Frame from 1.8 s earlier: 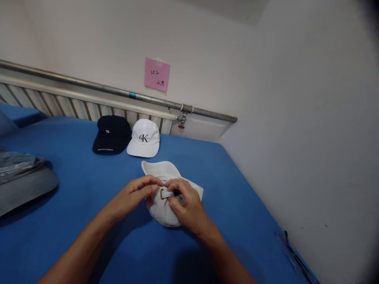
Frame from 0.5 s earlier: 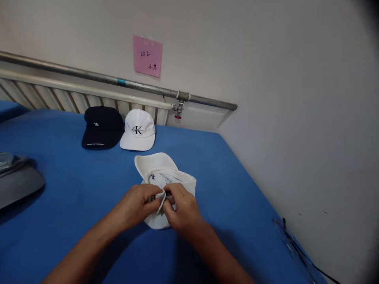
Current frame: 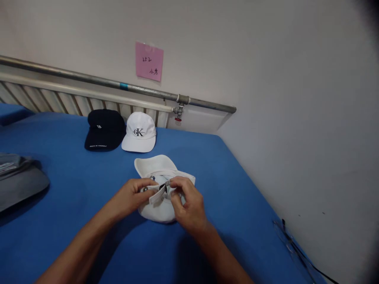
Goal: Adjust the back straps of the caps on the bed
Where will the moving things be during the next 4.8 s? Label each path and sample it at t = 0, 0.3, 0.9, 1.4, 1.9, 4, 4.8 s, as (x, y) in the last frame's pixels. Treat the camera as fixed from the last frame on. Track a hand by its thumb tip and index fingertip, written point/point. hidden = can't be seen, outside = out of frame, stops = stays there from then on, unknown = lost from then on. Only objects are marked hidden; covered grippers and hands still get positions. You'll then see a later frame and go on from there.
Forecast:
off-white cap with small polo logo: (162, 189) (163, 190) (163, 199) (139, 198) (156, 185) (39, 151) (44, 156)
left hand: (160, 191)/(165, 192) (159, 194)/(164, 193) (151, 195)/(154, 194) (96, 174)/(103, 173) (105, 153)/(106, 154) (11, 162)/(18, 160) (123, 152)/(126, 152)
right hand: (177, 192)/(170, 186) (170, 193)/(163, 187) (190, 176)/(188, 178) (187, 187)/(180, 178) (180, 187)/(177, 178) unknown

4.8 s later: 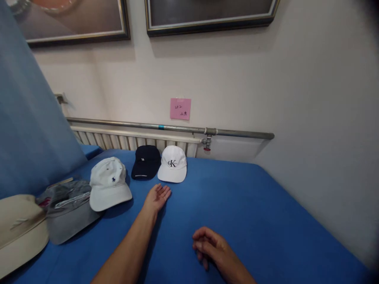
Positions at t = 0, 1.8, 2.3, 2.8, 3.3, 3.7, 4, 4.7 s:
dark navy baseball cap: (146, 163) hidden (209, 218) (202, 224) (201, 220) (199, 220) (199, 220) (200, 223)
left hand: (160, 183)/(163, 182) (180, 195)/(179, 190) (200, 231)/(201, 230) (208, 238)/(210, 241) (210, 241)/(214, 242) (210, 242)/(211, 238) (208, 249)/(212, 240) (212, 245)/(209, 237)

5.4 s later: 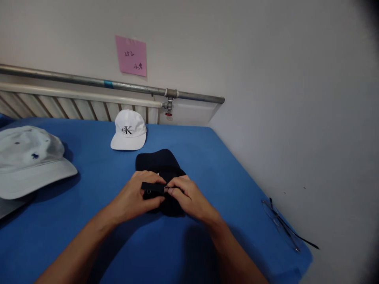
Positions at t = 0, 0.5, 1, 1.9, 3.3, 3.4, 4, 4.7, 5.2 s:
dark navy baseball cap: (161, 181) (161, 179) (161, 180) (160, 178) (160, 182) (160, 182) (158, 184) (156, 189) (157, 191)
left hand: (161, 195)/(165, 187) (163, 193)/(164, 188) (161, 187)/(160, 181) (161, 180)/(161, 176) (166, 189)/(163, 187) (168, 191)/(165, 187) (167, 185)/(164, 181) (164, 184)/(157, 188) (166, 189)/(160, 186)
right hand: (170, 187)/(166, 196) (174, 185)/(172, 193) (179, 177)/(178, 187) (166, 186)/(158, 187) (166, 187)/(164, 187) (166, 186)/(164, 187) (168, 181)/(166, 182) (164, 184)/(164, 185) (166, 183)/(165, 185)

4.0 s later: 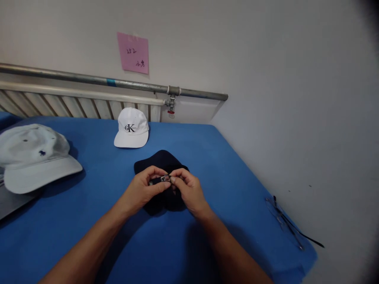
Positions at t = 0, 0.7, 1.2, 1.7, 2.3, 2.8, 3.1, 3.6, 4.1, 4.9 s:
dark navy baseball cap: (162, 181) (160, 185) (161, 187) (160, 186) (160, 187) (160, 184) (161, 185) (159, 186) (160, 186) (165, 190)
left hand: (170, 181)/(167, 178) (168, 180)/(160, 184) (170, 185)/(163, 183) (170, 184)/(164, 183) (170, 188)/(164, 181) (167, 185)/(165, 185) (172, 186)/(169, 182) (168, 184)/(167, 181) (168, 184)/(166, 178) (153, 174)/(157, 175)
right hand: (171, 178)/(170, 179) (168, 181)/(168, 181) (169, 180)/(168, 182) (170, 180)/(170, 181) (167, 184)/(166, 183) (167, 180)/(169, 179) (171, 185)/(172, 177) (170, 187)/(174, 182) (172, 182)/(178, 181) (196, 168)/(194, 164)

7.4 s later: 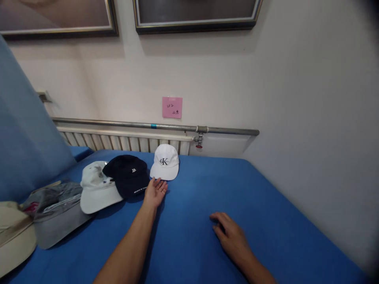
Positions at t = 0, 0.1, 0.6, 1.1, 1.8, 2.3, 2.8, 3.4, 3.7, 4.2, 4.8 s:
white CK cap: (165, 163) (165, 162) (175, 157) (188, 230) (206, 224) (206, 221) (201, 222) (200, 224) stops
right hand: (217, 225)/(208, 219) (217, 225)/(208, 220) (217, 217)/(212, 213) (211, 227)/(206, 212) (231, 214)/(226, 205) (226, 230)/(219, 224) (200, 222)/(194, 217) (198, 229)/(195, 225) (203, 233)/(195, 224) (204, 228)/(199, 225) (205, 225)/(207, 229)

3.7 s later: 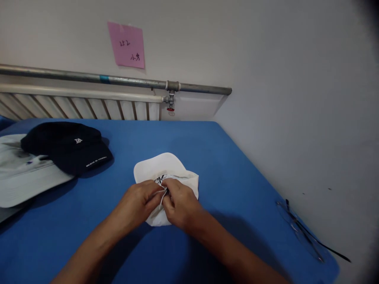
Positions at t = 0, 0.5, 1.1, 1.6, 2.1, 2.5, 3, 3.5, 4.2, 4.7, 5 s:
white CK cap: (165, 188) (163, 189) (163, 191) (167, 189) (167, 193) (159, 197) (137, 188) (171, 166) (117, 116) (113, 131) (113, 131)
left hand: (162, 193)/(161, 203) (155, 185)/(156, 189) (164, 194)/(167, 189) (159, 189)/(162, 181) (153, 203)/(156, 206) (128, 189)/(130, 175) (83, 155)/(96, 157) (145, 166)/(155, 165) (116, 143)/(111, 141) (108, 146)/(107, 145) (120, 150)/(119, 151)
right hand: (167, 196)/(159, 189) (168, 192)/(162, 190) (166, 190)/(169, 194) (188, 169)/(188, 172) (197, 172)/(189, 165) (185, 180)/(178, 173) (175, 188)/(174, 181) (194, 160)/(193, 161) (184, 167)/(186, 165) (180, 170)/(180, 170) (179, 172)/(180, 171)

